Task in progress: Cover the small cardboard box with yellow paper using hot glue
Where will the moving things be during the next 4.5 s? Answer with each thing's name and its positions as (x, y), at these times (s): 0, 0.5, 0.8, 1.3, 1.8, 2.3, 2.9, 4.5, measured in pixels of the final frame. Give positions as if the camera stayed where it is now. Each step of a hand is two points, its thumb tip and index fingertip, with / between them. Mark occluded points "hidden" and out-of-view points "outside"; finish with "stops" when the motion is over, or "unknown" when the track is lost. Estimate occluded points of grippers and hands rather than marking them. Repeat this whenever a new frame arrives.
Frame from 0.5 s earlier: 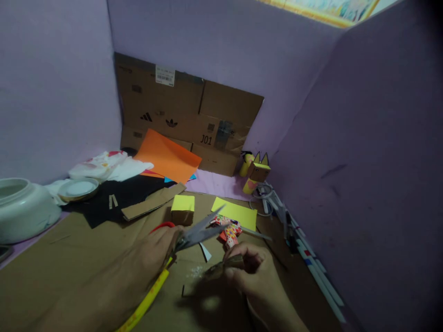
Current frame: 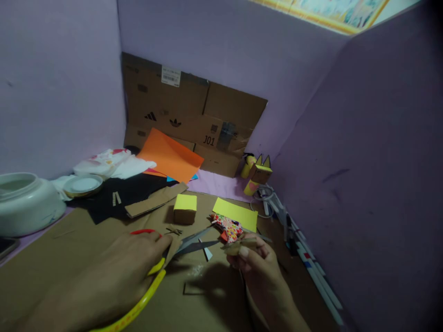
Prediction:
scissors with red and yellow handles: (172, 253) (141, 247) (136, 248) (136, 248) (136, 248) (136, 248) (136, 248) hidden
small brown cardboard piece: (237, 247) (228, 252) (223, 256) (213, 251) (210, 276) (218, 247) (217, 250) (228, 252)
triangular cardboard offcut: (172, 247) (139, 247) (139, 251) stops
left hand: (152, 266)/(159, 265) (137, 241)/(151, 234) (208, 264)/(210, 244) (206, 247)/(202, 247) (205, 263)/(205, 262) (225, 267)/(216, 266) (216, 268)/(208, 275) unknown
right hand: (240, 249)/(241, 245) (233, 250)/(234, 240) (226, 258)/(229, 248) (235, 241)/(220, 248) (213, 268)/(210, 270) (222, 255)/(224, 251) (217, 257)/(218, 253) (229, 251)/(226, 251)

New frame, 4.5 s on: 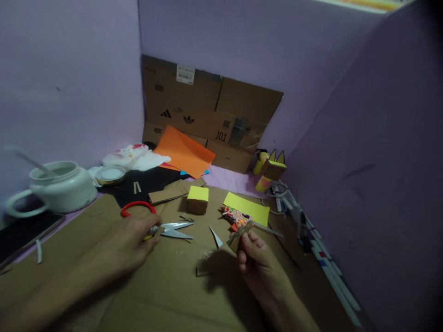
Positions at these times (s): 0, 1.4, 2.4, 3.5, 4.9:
small brown cardboard piece: (239, 237) (230, 237) (227, 238) (229, 245) (225, 243)
right hand: (240, 235)/(237, 236) (236, 233)/(236, 247) (233, 235)/(237, 253) (230, 240)/(228, 246) (231, 241)/(229, 246)

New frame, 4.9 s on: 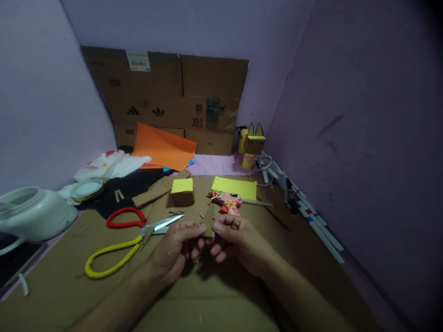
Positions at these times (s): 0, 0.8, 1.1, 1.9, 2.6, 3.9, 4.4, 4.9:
scissors with red and yellow handles: (146, 231) (146, 231) (146, 231) (146, 231) (146, 231) (133, 237) (197, 218) hidden
small brown cardboard piece: (209, 228) (209, 224) (210, 225) (213, 227) (219, 225) (226, 219) (240, 209) (242, 215)
left hand: (208, 228)/(202, 241) (210, 228)/(204, 241) (210, 231)/(210, 242) (212, 236)/(217, 248) (188, 214)/(191, 222) (125, 245)/(125, 243) (193, 229)/(205, 214) unknown
right hand: (212, 225)/(215, 229) (212, 228)/(217, 227) (210, 229)/(213, 225) (208, 233)/(210, 234) (216, 224)/(223, 227) (224, 217)/(223, 219) (238, 209)/(235, 208) (235, 216)/(234, 215)

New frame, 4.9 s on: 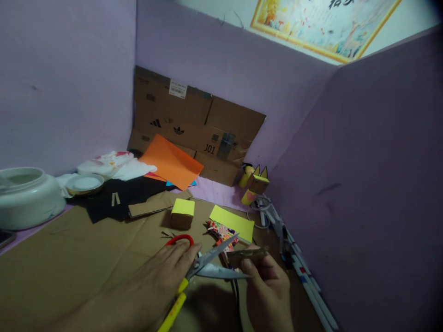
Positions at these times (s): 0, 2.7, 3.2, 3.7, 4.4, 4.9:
scissors with red and yellow handles: hidden (200, 272) (186, 259) (173, 246) (192, 245) (187, 242)
small brown cardboard piece: (245, 257) (234, 266) (233, 264) (221, 268) (200, 295) (207, 273)
right hand: (239, 257)/(236, 255) (226, 267)/(223, 277) (224, 265)/(222, 269) (218, 269)/(216, 270) (191, 308)/(200, 315) (206, 281)/(204, 285)

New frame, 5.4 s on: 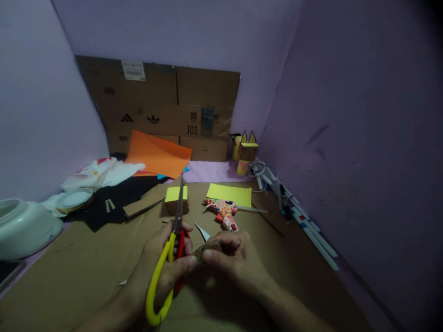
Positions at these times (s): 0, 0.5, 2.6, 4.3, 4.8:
small brown cardboard piece: (205, 248) (203, 247) (229, 235) (222, 232) (220, 224)
right hand: (201, 252)/(201, 262) (201, 250)/(196, 252) (226, 239)/(220, 236) (221, 231)/(220, 234) (220, 223)/(223, 221)

